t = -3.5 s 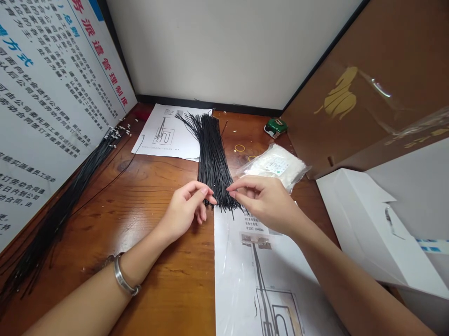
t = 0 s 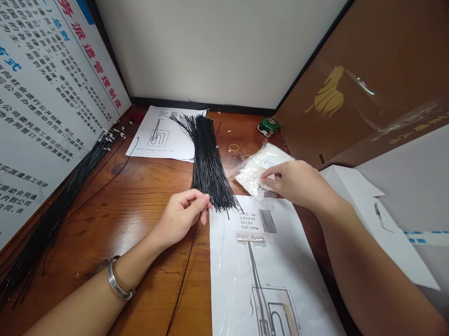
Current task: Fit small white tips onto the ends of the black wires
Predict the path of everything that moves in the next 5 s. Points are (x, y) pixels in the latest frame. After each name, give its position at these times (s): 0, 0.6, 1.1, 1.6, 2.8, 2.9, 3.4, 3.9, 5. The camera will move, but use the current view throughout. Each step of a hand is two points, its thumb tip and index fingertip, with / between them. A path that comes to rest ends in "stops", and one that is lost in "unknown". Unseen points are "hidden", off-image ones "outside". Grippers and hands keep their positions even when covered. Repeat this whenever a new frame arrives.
thin black wire: (187, 264) (184, 265) (182, 266) (188, 265) (187, 266) (185, 265) (190, 265) (176, 264) (174, 265)
small white tip: (262, 179) (219, 191) (217, 197) (215, 196) (215, 193) (215, 193) (213, 192) (212, 195) (213, 197)
right hand: (269, 180)/(264, 184) (222, 194)/(219, 200) (217, 199)/(218, 200) (216, 198)/(215, 199) (217, 194)/(216, 195) (216, 194)/(216, 195) (216, 194)/(214, 194) (214, 195)/(215, 197) (216, 198)/(214, 201)

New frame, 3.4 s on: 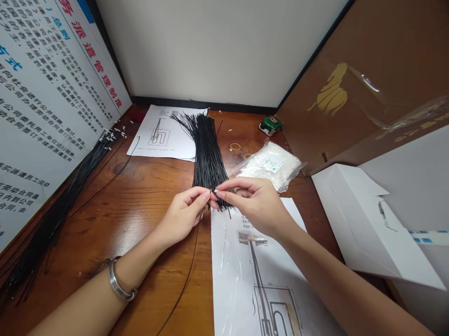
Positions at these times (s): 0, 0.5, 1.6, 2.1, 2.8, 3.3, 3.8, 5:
thin black wire: (192, 264) (177, 264) (175, 265) (172, 265) (177, 265) (177, 266) (178, 267) (172, 264)
left hand: (212, 192)/(214, 202) (213, 197)/(216, 208) (214, 200)/(215, 212) (215, 202)/(214, 213) (216, 198)/(214, 203) (214, 198)/(214, 203) (215, 198)/(213, 204) (210, 196)/(214, 203)
right hand: (218, 193)/(216, 193) (216, 194)/(216, 196) (217, 198)/(216, 201) (220, 199)/(216, 202) (217, 197)/(217, 201) (216, 198)/(215, 202) (215, 199)/(214, 203) (242, 168)/(238, 167)

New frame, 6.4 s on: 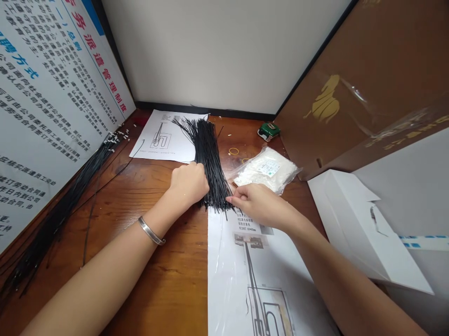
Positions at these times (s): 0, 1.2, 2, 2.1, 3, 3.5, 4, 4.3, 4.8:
thin black wire: (88, 227) (82, 222) (72, 231) stops
thin black wire: hidden hidden (209, 209) (201, 210) (182, 243) (180, 256) (182, 259) (183, 258) (186, 259)
left hand: (204, 175)/(201, 178) (140, 172)/(135, 188) (214, 188)/(213, 203) (211, 192)/(208, 205) (199, 187)/(203, 197) (201, 195)/(201, 206) (200, 200)/(201, 209) (201, 199)/(202, 209) (208, 203)/(206, 215)
right hand: (229, 198)/(243, 209) (230, 195)/(229, 200) (217, 227)/(220, 235) (212, 227)/(220, 237) (191, 265)/(176, 248) (269, 183)/(259, 182) (267, 185)/(257, 182) (266, 183)/(260, 185) (225, 186)/(224, 188)

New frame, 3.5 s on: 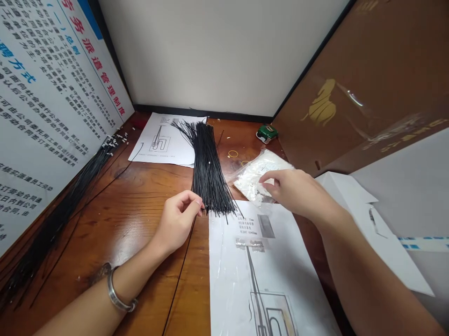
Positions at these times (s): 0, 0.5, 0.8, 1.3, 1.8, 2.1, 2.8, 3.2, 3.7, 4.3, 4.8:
thin black wire: (182, 263) (184, 266) (185, 265) (188, 266) (187, 268) (184, 267) (189, 267) (192, 266) (192, 267) (191, 265) (186, 264)
small white tip: hidden hidden hidden hidden (213, 196) (217, 190) (219, 192) (220, 191) (221, 190) (213, 197) (214, 194)
left hand: (202, 200)/(202, 210) (202, 204)/(202, 214) (203, 204)/(203, 214) (210, 208)/(208, 219) (215, 207)/(214, 216) (214, 206)/(213, 218) (217, 208)/(216, 220) (217, 208)/(221, 217) (218, 209)/(215, 217) (218, 205)/(213, 216) (215, 202)/(215, 203)
right hand: (270, 186)/(260, 185) (268, 188)/(258, 184) (266, 186)/(261, 188) (227, 190)/(225, 192) (214, 197)/(214, 200) (220, 190)/(221, 192) (216, 191)/(217, 199) (218, 189)/(217, 196) (220, 188)/(217, 189) (214, 198)/(212, 198) (216, 194)/(213, 193)

